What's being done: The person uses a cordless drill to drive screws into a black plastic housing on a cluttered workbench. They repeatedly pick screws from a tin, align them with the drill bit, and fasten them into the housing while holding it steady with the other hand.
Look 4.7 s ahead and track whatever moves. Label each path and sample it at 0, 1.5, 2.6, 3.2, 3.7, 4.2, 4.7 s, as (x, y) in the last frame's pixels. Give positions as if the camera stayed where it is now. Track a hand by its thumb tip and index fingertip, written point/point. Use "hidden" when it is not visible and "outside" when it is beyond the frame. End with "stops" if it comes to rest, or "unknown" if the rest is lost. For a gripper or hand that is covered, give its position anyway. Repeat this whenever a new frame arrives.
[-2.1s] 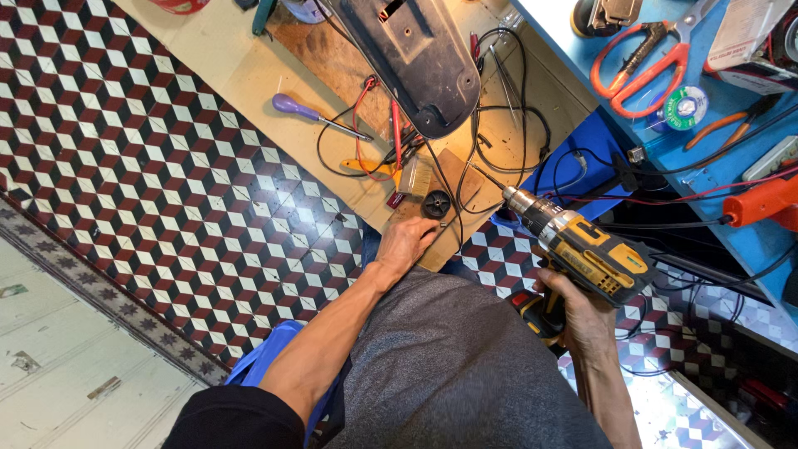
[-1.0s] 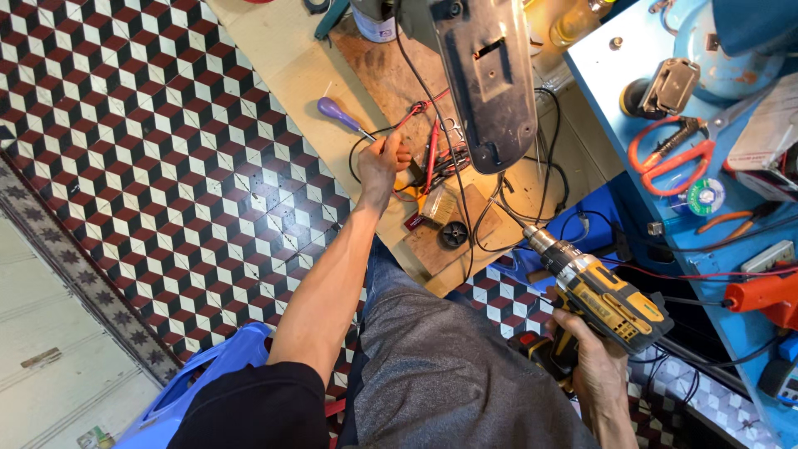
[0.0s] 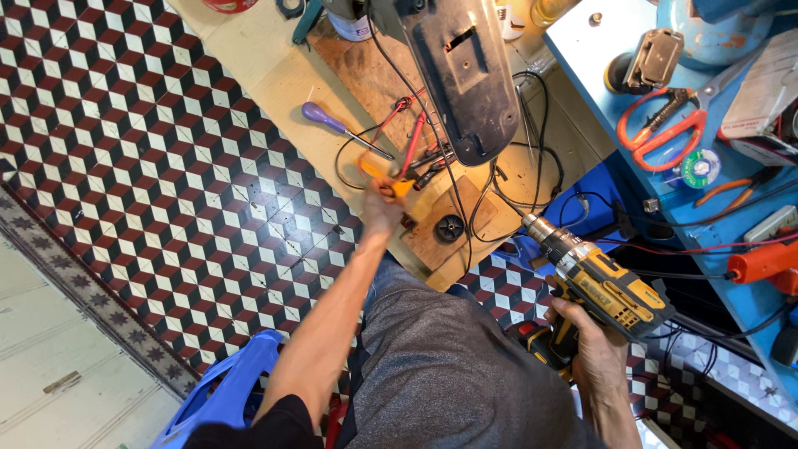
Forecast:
yellow and black cordless drill: (601, 289) (604, 279) (601, 278) (581, 277) (587, 279) (591, 268) (601, 259)
paintbrush with orange handle: (387, 177) (370, 160) (383, 139) stops
red-handled pliers: (433, 161) (433, 161) (433, 161) (433, 161) (439, 142) (469, 173) (470, 168)
left hand: (390, 179)/(393, 180) (403, 207)/(400, 206) (415, 181)/(418, 176) (469, 174)/(463, 170) (460, 153)/(457, 126) (471, 190)/(475, 182) (444, 168)/(441, 162)
right hand: (557, 305)/(566, 285) (561, 293)/(565, 275) (560, 296)/(565, 277) (550, 287)/(550, 277) (557, 287)/(556, 278) (561, 277)/(561, 267) (564, 267)/(562, 262)

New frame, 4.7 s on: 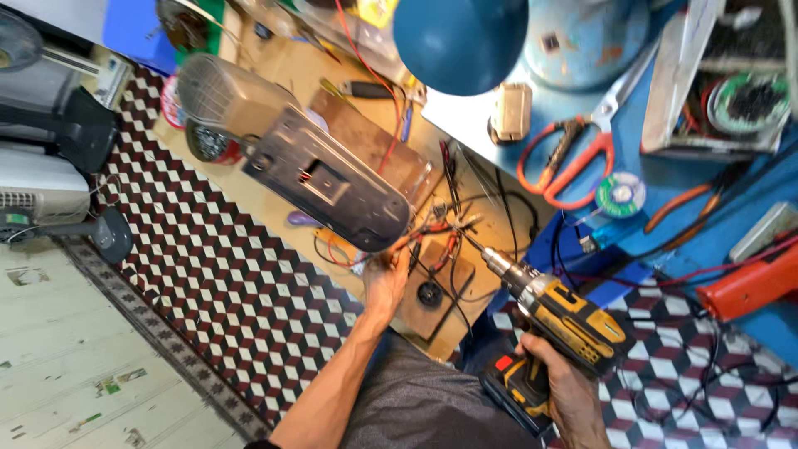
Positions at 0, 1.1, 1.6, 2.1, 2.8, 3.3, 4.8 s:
yellow and black cordless drill: (567, 322) (604, 303) (611, 303) (630, 311) (645, 343) (624, 348) (625, 338)
fan housing with black plastic base: (327, 183) (330, 183) (344, 184) stops
red-handled pliers: (448, 234) (466, 225) stops
small screw: hidden hidden hidden hidden (423, 157) (407, 163) (357, 169)
left hand: (404, 250)/(405, 243) (379, 233)/(380, 223) (461, 105)/(455, 94) (496, 69)/(491, 64) (407, 168)/(413, 153) (393, 163)/(408, 156) (335, 173)/(361, 159)
right hand: (525, 336)/(527, 329) (561, 321)/(564, 310) (564, 316)/(566, 297) (573, 319)/(579, 297) (564, 356)/(592, 312) (545, 357)/(558, 323) (546, 344)/(561, 320)

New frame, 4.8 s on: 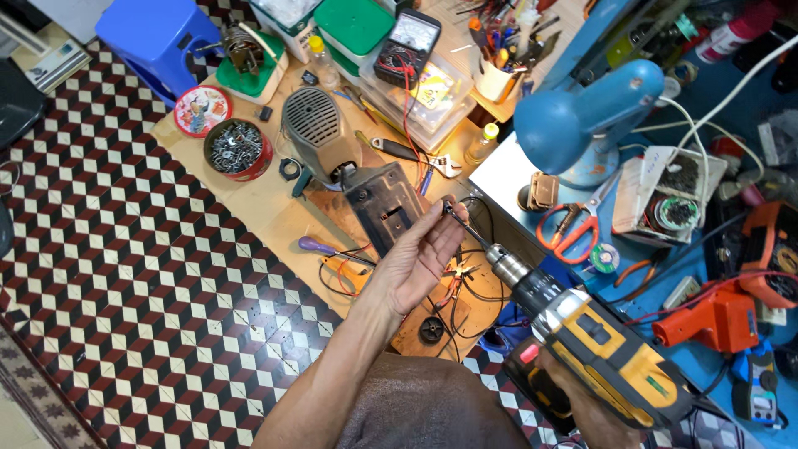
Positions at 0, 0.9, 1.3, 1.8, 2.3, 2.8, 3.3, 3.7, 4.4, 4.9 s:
yellow and black cordless drill: (603, 352) (537, 291) (540, 286) (532, 247) (526, 202) (527, 220) (526, 211) (506, 205) (501, 202) (488, 196)
fan housing with black plastic base: (394, 218) (394, 218) (394, 218) (394, 218) (404, 230) (405, 228) (406, 227) (405, 224) stops
small screw: (448, 207) (419, 198) (426, 196) (420, 189) (424, 186) (424, 182) (423, 179) (416, 174) (414, 167) (409, 167)
left hand: (433, 206)/(449, 202) (391, 202)/(398, 190) (395, 201)/(402, 192) (384, 208)/(388, 193) (394, 230)/(358, 196) (390, 228)/(357, 192) (389, 226)/(369, 199) (388, 224)/(376, 202) (390, 219)/(375, 198) (390, 218)/(371, 192)
right hand: (549, 358)/(557, 342) (495, 309)/(502, 289) (495, 310)/(502, 294) (494, 284)/(503, 249) (493, 241)/(496, 219) (489, 257)/(499, 229) (489, 245)/(495, 225) (479, 241)/(481, 214) (476, 238)/(479, 210) (468, 232)/(472, 194)

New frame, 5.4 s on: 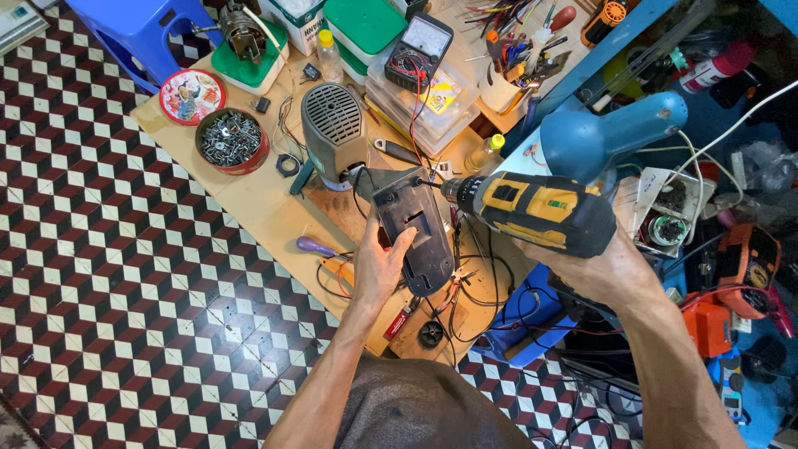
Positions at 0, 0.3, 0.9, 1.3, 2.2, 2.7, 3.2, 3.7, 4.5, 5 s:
yellow and black cordless drill: (536, 212) (536, 207) (544, 324) (544, 348) (539, 394) (547, 408) (546, 410) (553, 415) (566, 415) (535, 409)
left hand: (412, 231)/(390, 199) (412, 230)/(389, 200) (392, 226)/(385, 213) (372, 249)/(352, 231) (433, 338)/(431, 332) (432, 316)/(431, 306) (443, 314)/(442, 310) (441, 303)/(443, 305) (434, 332)/(427, 329) (399, 337)/(405, 336)
right hand: (516, 245)/(518, 207) (519, 244)/(522, 209) (519, 352)/(525, 331) (524, 376)/(530, 347) (525, 423)/(528, 401) (531, 434)/(537, 415) (533, 436)/(537, 424) (536, 437)/(540, 424) (541, 436)/(544, 416) (515, 437)/(513, 416)

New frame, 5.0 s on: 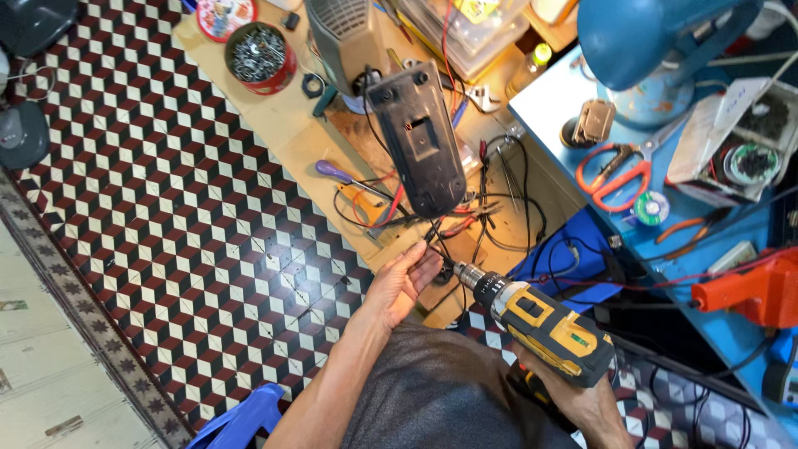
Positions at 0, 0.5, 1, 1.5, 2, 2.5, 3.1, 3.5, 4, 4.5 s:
yellow and black cordless drill: (546, 328) (532, 334) (524, 348) (523, 314) (521, 297) (495, 275) (502, 274) (504, 276) (513, 275) (511, 276)
fan housing with black plastic base: (421, 138) (421, 138) (421, 138) (421, 138) (421, 138) (439, 149) stops
small screw: (428, 243) (404, 240) (435, 217) (435, 210) (432, 208) stops
left hand: (417, 247)/(424, 248) (395, 237)/(407, 238) (427, 220)/(444, 224) (428, 214)/(442, 216) (416, 223)/(415, 223) (437, 217)/(440, 217) (435, 217)/(438, 216) stops
right hand: (518, 351)/(520, 331) (508, 351)/(511, 333) (499, 356)/(505, 336) (498, 339)/(511, 321) (500, 328)/(511, 310) (489, 308)/(496, 293) (495, 308)/(504, 292) (498, 303)/(505, 293) (500, 304)/(509, 292) (496, 305)/(510, 289)

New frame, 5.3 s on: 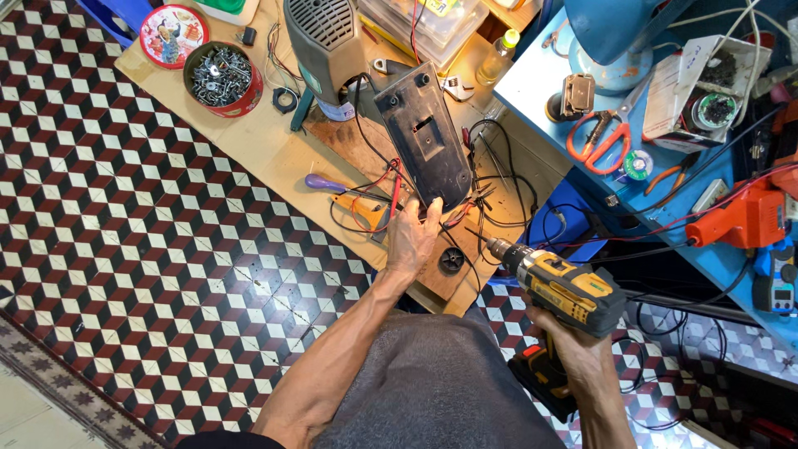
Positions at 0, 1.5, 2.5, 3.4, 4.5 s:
yellow and black cordless drill: (565, 289) (513, 193) (525, 184) stops
fan housing with black plastic base: (426, 138) (378, 191) (355, 201) (352, 198) (348, 197)
left hand: (437, 203)/(428, 217) (386, 246)/(378, 232) (350, 251)/(348, 238) (342, 250)/(344, 238) (340, 249)/(339, 233)
right hand: (532, 314)/(538, 295) (505, 208)/(510, 198) (407, 264)/(411, 258) (446, 223)/(440, 220) (454, 219)/(445, 219)

